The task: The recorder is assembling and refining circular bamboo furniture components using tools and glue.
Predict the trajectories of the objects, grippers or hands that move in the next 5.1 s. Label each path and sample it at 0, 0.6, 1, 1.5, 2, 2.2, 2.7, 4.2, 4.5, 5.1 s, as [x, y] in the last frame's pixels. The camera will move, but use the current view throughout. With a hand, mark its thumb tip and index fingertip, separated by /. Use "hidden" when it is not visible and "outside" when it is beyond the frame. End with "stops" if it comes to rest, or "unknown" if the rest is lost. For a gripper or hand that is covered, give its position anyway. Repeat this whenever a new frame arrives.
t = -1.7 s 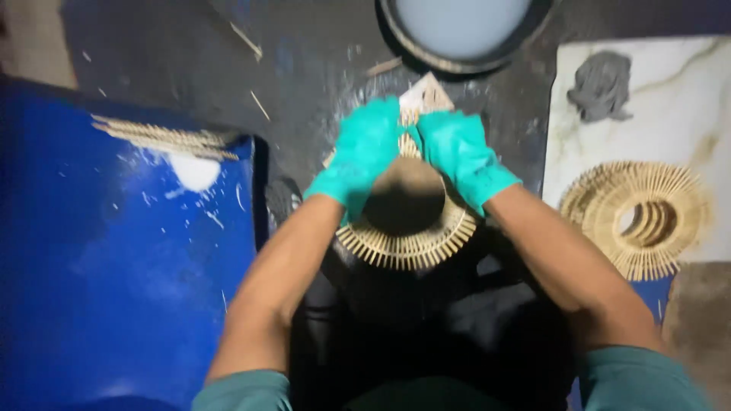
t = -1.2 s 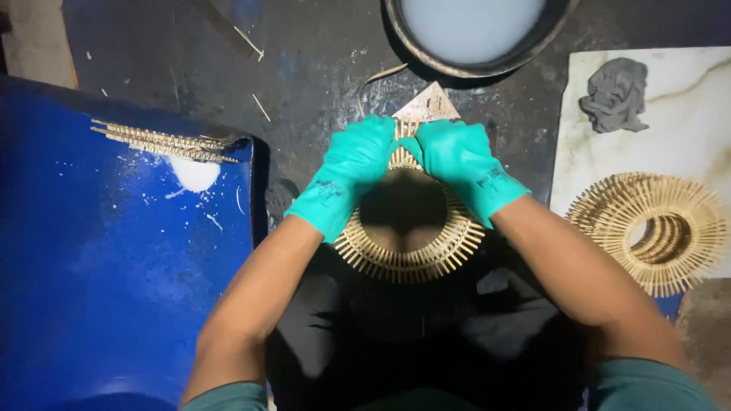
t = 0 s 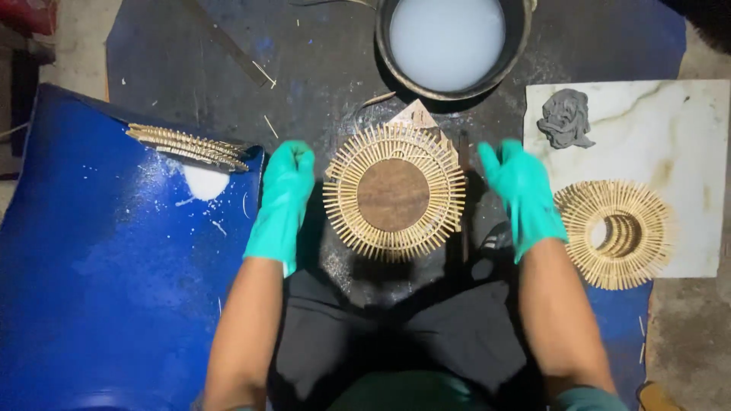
left hand: [309, 156]/[306, 153] [386, 148]/[380, 145] [388, 137]/[389, 134] [348, 172]/[337, 160] [397, 181]/[383, 128] [400, 180]/[382, 132] [370, 176]/[348, 129] [396, 192]/[375, 131] [389, 200]/[365, 138] [401, 189]/[390, 138]
right hand: [483, 145]/[503, 153] [396, 152]/[409, 152] [402, 141]/[413, 143] [466, 124]/[484, 131] [407, 142]/[431, 146] [403, 130]/[428, 135] [454, 115]/[471, 134] [427, 145]/[442, 148] [415, 149]/[429, 153] [406, 145]/[419, 148]

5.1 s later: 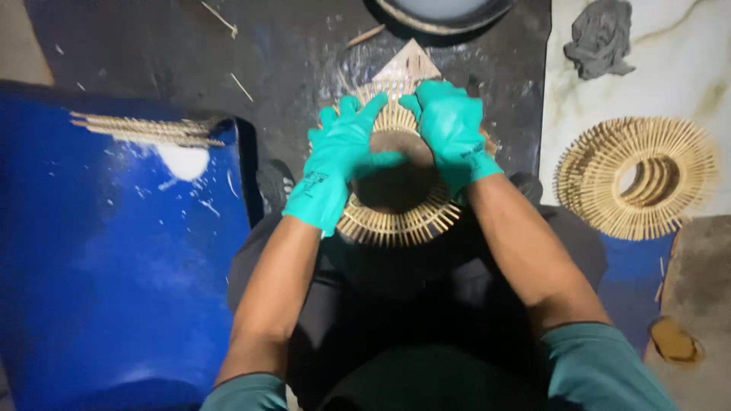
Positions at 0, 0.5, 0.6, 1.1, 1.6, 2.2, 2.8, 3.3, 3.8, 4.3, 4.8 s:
spoked bamboo ring with brown wooden center: [394, 169] [398, 175] [395, 174] [392, 169] [396, 177] [399, 170] [399, 165] [392, 162] [393, 161] [380, 158] [368, 153]
left hand: [399, 164]/[383, 97] [358, 134]/[346, 100] [363, 136]/[348, 97] [391, 166]/[372, 96] [380, 156]/[354, 101] [395, 171]/[375, 92] [371, 141]/[348, 96] [379, 153]/[344, 90] [381, 167]/[345, 100] [311, 131]/[306, 121] [336, 154]/[302, 111]
right hand: [403, 107]/[419, 108] [519, 42]/[544, 64] [509, 45]/[531, 63] [405, 102]/[429, 104] [494, 41]/[511, 79] [415, 109]/[437, 111] [534, 20]/[538, 60] [491, 53]/[510, 82] [477, 60]/[493, 88] [496, 52]/[510, 79] [443, 156]/[493, 138]

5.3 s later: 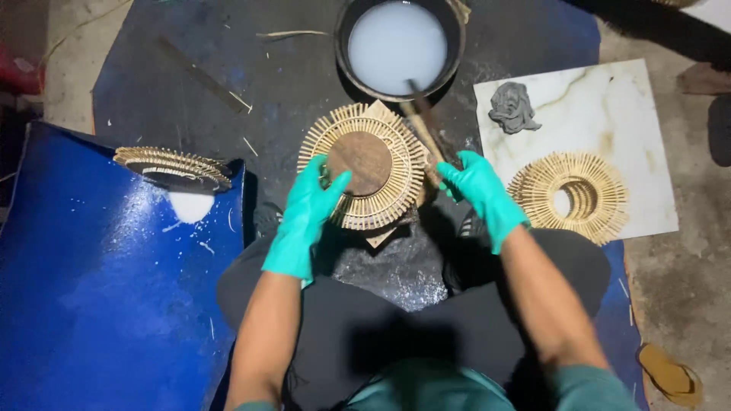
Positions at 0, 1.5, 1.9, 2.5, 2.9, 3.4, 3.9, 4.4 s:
spoked bamboo ring with brown wooden center: [360, 163] [370, 162] [371, 160] [372, 161] [376, 159] [377, 160] stops
long dark metal blade: [435, 135] [487, 131] [462, 129] [458, 133] [503, 141] [507, 210] [525, 199] [496, 145]
split bamboo stick tool: [425, 137] [453, 155] [452, 162] [451, 161] [470, 162] [419, 206] [429, 198] [449, 174]
left hand: [348, 176]/[327, 155] [385, 185]/[354, 137] [385, 189]/[363, 137] [389, 192]/[372, 140] [388, 189]/[378, 139] [386, 190]/[381, 143] [381, 194]/[384, 153] [389, 198]/[379, 146]
right hand: [439, 165]/[446, 164] [461, 152]/[470, 150] [452, 160]/[467, 155] [453, 159]/[469, 152] [485, 155]/[482, 146] [438, 202]/[434, 190] [446, 195]/[446, 184] [459, 175]/[473, 184]

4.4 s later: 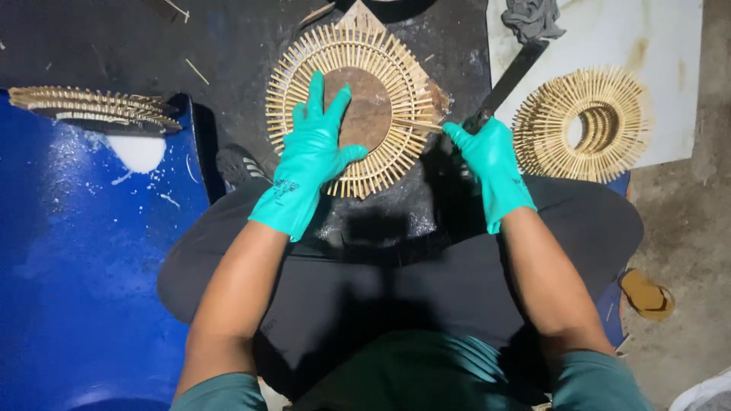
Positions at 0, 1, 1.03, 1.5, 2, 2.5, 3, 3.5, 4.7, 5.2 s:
long dark metal blade: [496, 100] [536, 165] [543, 160] [491, 88] [550, 129] [518, 167] [520, 154] [494, 77] [516, 111] [452, 212]
split bamboo stick tool: [434, 127] [443, 150] [447, 146] [433, 120] [408, 149] [412, 158] [420, 148] [432, 109] [454, 158] [419, 208]
left hand: [360, 159]/[346, 91] [342, 162]/[355, 107] [343, 160]/[355, 107] [363, 160]/[352, 93] [357, 158]/[351, 93] [353, 155]/[350, 91] [336, 160]/[358, 111] [366, 151]/[350, 86] [368, 146]/[349, 79] [366, 146]/[347, 78]
right hand: [446, 129]/[462, 139] [459, 145]/[463, 136] [463, 141]/[468, 133] [447, 119]/[469, 114] [431, 132]/[432, 128] [422, 152]/[424, 141] [434, 145]/[438, 134] [451, 105]/[471, 95] [470, 138]/[463, 145] [447, 179]/[426, 194]

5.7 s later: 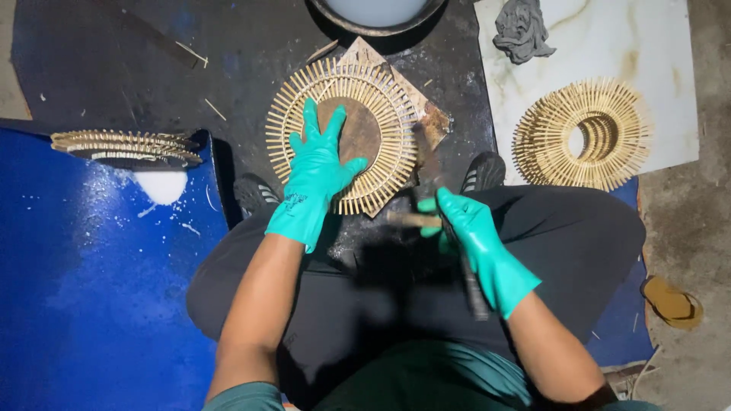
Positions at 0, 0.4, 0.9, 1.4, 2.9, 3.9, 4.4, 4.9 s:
long dark metal blade: [450, 228] [451, 224] [484, 102] [459, 111] [449, 245] [442, 265] [489, 116] [453, 116]
split bamboo stick tool: [420, 220] [421, 224] [440, 126] [431, 135] [421, 235] [415, 236] [444, 140] [426, 139]
left hand: [364, 169]/[340, 109] [363, 169]/[342, 108] [366, 168]/[338, 108] [362, 175]/[347, 111] [374, 158]/[329, 109] [366, 180]/[351, 115] [369, 172]/[341, 108] [369, 173]/[345, 105]
right hand: [437, 193]/[422, 209] [440, 190]/[426, 212] [455, 125]/[478, 119] [437, 132]/[455, 124] [440, 216]/[420, 225] [433, 213]/[416, 224] [463, 133]/[479, 129] [432, 136]/[454, 136]

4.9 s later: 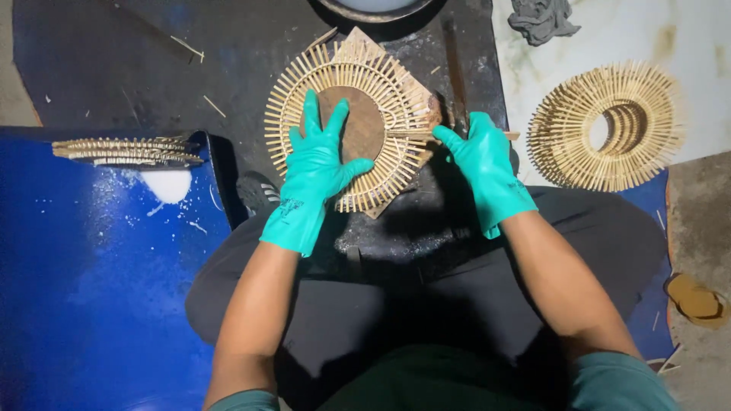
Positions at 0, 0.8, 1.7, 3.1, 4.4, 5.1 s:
long dark metal blade: [460, 108] [459, 98] [452, 97] [446, 94] [445, 87] [517, 211]
split bamboo stick tool: [432, 134] [434, 130] [430, 128] [428, 127] [427, 124] [408, 189]
left hand: [370, 171]/[343, 101] [369, 172]/[348, 106] [366, 177]/[345, 111] [366, 181]/[338, 116] [364, 182]/[339, 115] [361, 180]/[348, 120]
right hand: [437, 131]/[462, 129] [440, 124]/[466, 117] [437, 124]/[462, 121] [433, 126]/[458, 117] [434, 124]/[459, 115] [426, 195]/[426, 179]

